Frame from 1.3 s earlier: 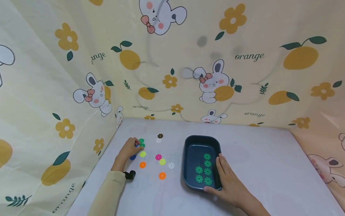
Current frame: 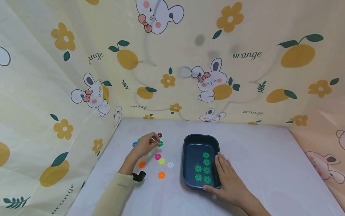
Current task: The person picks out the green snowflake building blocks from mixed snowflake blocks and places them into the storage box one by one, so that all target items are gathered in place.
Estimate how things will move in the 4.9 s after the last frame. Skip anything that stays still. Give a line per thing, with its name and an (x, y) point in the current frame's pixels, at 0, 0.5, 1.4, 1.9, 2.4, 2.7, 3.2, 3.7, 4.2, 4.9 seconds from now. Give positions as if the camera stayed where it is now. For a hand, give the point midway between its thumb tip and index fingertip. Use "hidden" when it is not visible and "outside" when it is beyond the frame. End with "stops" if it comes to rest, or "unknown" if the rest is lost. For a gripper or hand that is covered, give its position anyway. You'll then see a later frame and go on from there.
green snowflake block: (161, 143) (183, 147) (200, 159) (197, 161) stops
green snowflake block: (140, 140) (140, 140) (140, 140) (140, 140) (140, 140) (140, 140) (140, 140) (140, 140) (140, 140) (146, 138)
left hand: (163, 143) (184, 146) (204, 156) (203, 157) (200, 152) (186, 144) (159, 139) (145, 140) (143, 141) (149, 137)

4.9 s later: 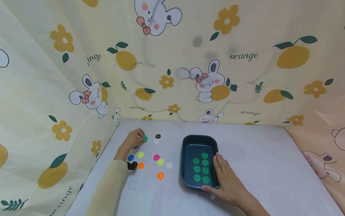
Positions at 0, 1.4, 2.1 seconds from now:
green snowflake block: (145, 139) (193, 144) (196, 153)
left hand: (148, 138) (197, 142) (201, 151)

